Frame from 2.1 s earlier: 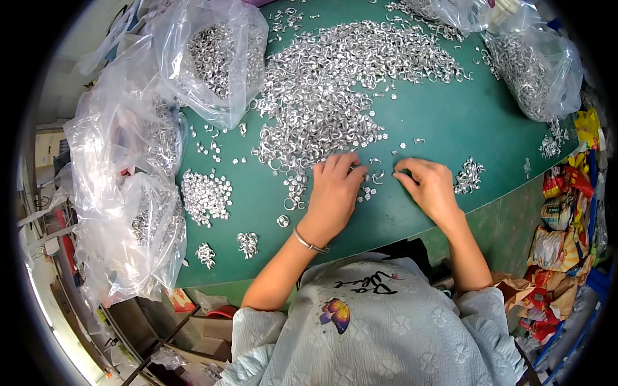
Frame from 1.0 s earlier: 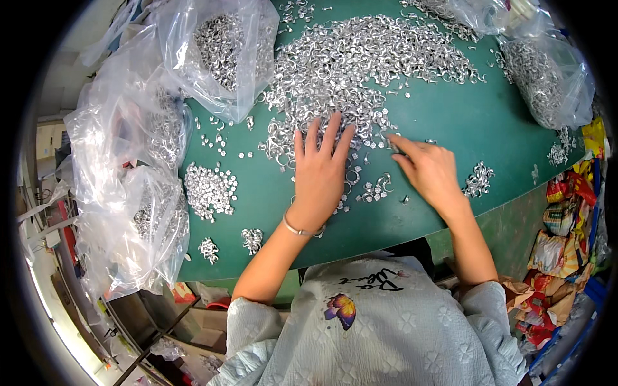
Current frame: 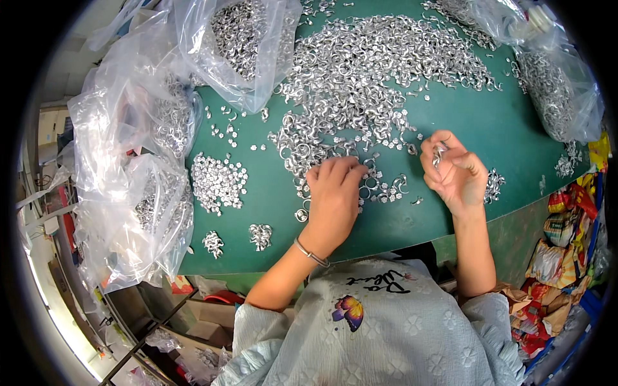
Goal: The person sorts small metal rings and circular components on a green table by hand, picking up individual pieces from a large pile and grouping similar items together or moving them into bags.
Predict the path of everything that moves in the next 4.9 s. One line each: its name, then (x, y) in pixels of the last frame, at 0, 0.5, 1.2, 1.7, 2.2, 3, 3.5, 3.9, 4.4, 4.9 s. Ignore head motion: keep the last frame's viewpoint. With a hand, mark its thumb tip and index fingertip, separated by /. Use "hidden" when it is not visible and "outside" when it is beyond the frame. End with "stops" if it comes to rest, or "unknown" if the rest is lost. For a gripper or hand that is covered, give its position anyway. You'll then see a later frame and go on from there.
bunch of curved silver metal pieces: (438, 154) (427, 169) (411, 188) (447, 192) (460, 188) (456, 197) (462, 199) (459, 209) (461, 208) (475, 193)
left hand: (362, 177)/(365, 165) (354, 194)/(355, 186) (345, 195)/(354, 186) (370, 209)/(377, 203) (391, 176)/(390, 170) (371, 179)/(377, 164) (383, 162)/(384, 165) (409, 183)/(399, 175) (416, 206)/(407, 192) (414, 168)/(410, 164)
right hand: (452, 151)/(437, 148) (407, 166)/(406, 159) (414, 170)/(398, 167) (444, 170)/(431, 167) (446, 183)/(438, 178) (439, 189)/(434, 182) (446, 190)/(441, 184) (443, 198)/(441, 189) (446, 197)/(445, 190) (460, 180)/(460, 172)

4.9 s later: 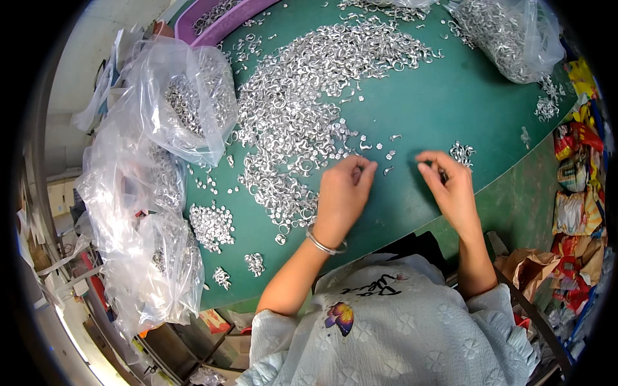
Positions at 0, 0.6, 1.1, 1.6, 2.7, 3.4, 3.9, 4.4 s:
bunch of curved silver metal pieces: (442, 175) (433, 144) (439, 142) (425, 158) (369, 145) (368, 145) hidden hidden
handful of small silver ring parts: hidden hidden hidden (327, 166) (306, 188) (301, 188) hidden hidden
left hand: (371, 169)/(367, 167) (359, 157)/(352, 146) (388, 154)/(382, 144) (321, 150)/(326, 157) (320, 183)/(320, 186) (291, 167)/(312, 167) (329, 153)/(321, 145) (334, 153)/(332, 140)
right hand: (423, 166)/(420, 158) (438, 130)/(430, 126) (420, 136)/(420, 128) (404, 156)/(402, 148) (359, 144)/(365, 145) (357, 151)/(355, 140) (372, 134)/(372, 124) (381, 137)/(378, 129)

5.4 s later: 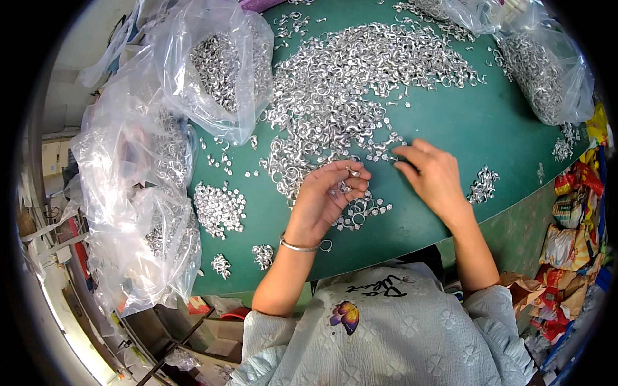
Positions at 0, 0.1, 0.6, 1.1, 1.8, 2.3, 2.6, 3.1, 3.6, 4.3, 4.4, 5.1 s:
bunch of curved silver metal pieces: hidden hidden (386, 149) (404, 151) (402, 167) (407, 184) (408, 193) (405, 191) (402, 190) (407, 197) (415, 190) hidden
handful of small silver ring parts: (343, 185) (343, 186) (343, 192) (340, 195) (350, 201) (352, 204) (358, 204) (356, 211) (368, 210) hidden hidden hidden
left hand: (340, 169)/(358, 166) (341, 169)/(361, 163) (334, 168)/(361, 161) (337, 177)/(358, 161) (338, 180)/(365, 162) (339, 185)/(367, 158) (342, 180)/(373, 162) (357, 192)/(379, 187) (389, 203)/(394, 200) (373, 203)/(385, 196) (329, 190)/(334, 188) (341, 189)/(340, 179)
right hand: (402, 161)/(402, 154) (398, 163)/(397, 156) (382, 154)/(382, 146) (390, 150)/(386, 155) (405, 161)/(393, 158) (379, 195)/(372, 183) (378, 189)/(371, 177) (427, 159)/(419, 153) (408, 169)/(384, 171) (417, 162)/(408, 164) (411, 161)/(395, 169) (400, 157)/(397, 154)

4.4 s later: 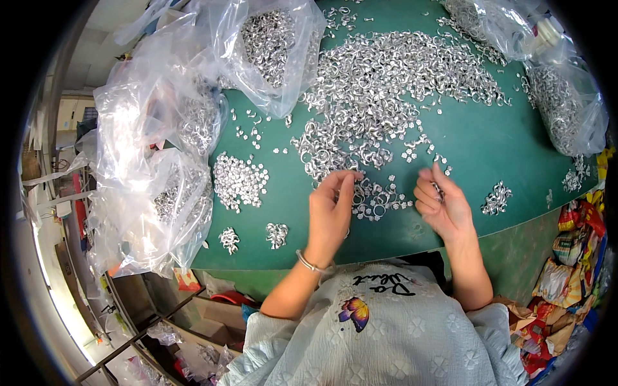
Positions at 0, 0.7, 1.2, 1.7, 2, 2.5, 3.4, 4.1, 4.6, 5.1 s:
bunch of curved silver metal pieces: (437, 190) hidden hidden (449, 178) (452, 179) (451, 171) (449, 157) (436, 167) (426, 175) (421, 183)
handful of small silver ring parts: hidden hidden hidden hidden hidden hidden (358, 180) (344, 177) (329, 181) (322, 181)
left hand: (356, 177)/(360, 176) (365, 179)/(366, 170) (379, 172)/(381, 164) (383, 179)/(386, 166) (382, 176)/(382, 166) (380, 177)/(378, 168) (377, 180)/(374, 174) (357, 172)/(354, 168) (346, 175)/(345, 171) (328, 178)/(332, 178)
right hand: (436, 162)/(422, 167) (426, 159)/(423, 155) (416, 163)/(415, 156) (427, 169)/(426, 162) (448, 166)/(441, 161) (417, 162)/(422, 156) (433, 150)/(430, 149) (394, 180)/(392, 169) (400, 176)/(400, 173) (413, 164)/(417, 173)

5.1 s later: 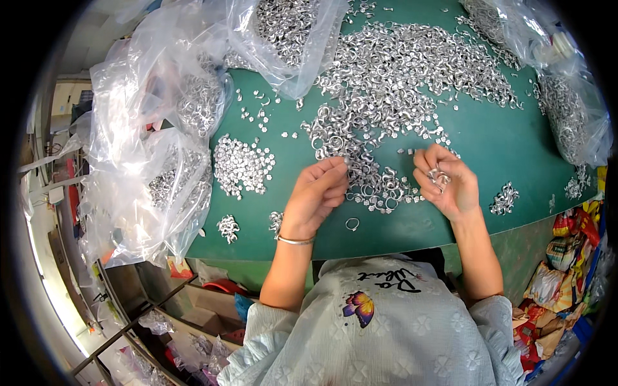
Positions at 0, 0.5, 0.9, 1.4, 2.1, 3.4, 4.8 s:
bunch of curved silver metal pieces: (438, 179) (404, 184) (439, 177) hidden hidden (433, 185) (499, 183)
handful of small silver ring parts: (333, 169) (326, 168) (319, 168) hidden hidden (342, 181) (353, 163)
left hand: (342, 167)/(345, 167) (366, 171)/(374, 174) (340, 153)/(337, 146) (369, 183)/(375, 164) (350, 189)/(354, 173) (333, 164)/(344, 170) (358, 165)/(355, 158)
right hand: (432, 159)/(435, 168) (378, 179)/(378, 177) (436, 157)/(432, 165) (387, 187)/(389, 180) (419, 158)/(416, 149) (412, 181)/(414, 167) (503, 173)/(489, 156)

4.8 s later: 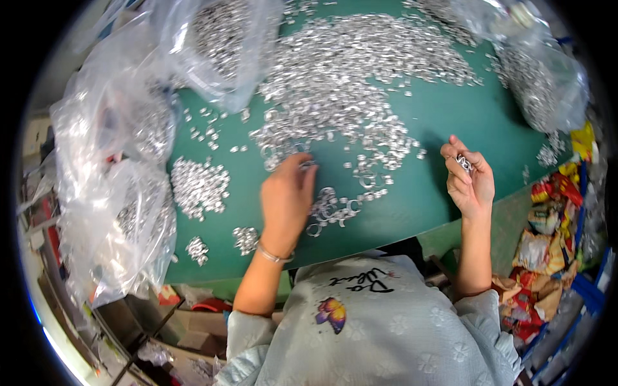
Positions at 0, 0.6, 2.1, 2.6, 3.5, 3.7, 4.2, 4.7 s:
bunch of curved silver metal pieces: (464, 163) (467, 181) hidden hidden hidden hidden hidden hidden
handful of small silver ring parts: (306, 167) (288, 204) hidden hidden hidden hidden hidden hidden
left hand: (312, 168)/(307, 161) (306, 189)/(309, 183) (291, 221)/(278, 212) (307, 221)/(294, 209) (289, 198)/(271, 185) (304, 195)/(294, 181) (286, 200)/(277, 193) (336, 197)/(329, 181)
right hand: (467, 152)/(449, 137) (466, 165)/(469, 164) (391, 157)/(391, 149) (351, 193)/(347, 171) (327, 176)/(314, 157) (310, 191)/(294, 173) (315, 211)/(298, 196) (360, 158)/(360, 130)

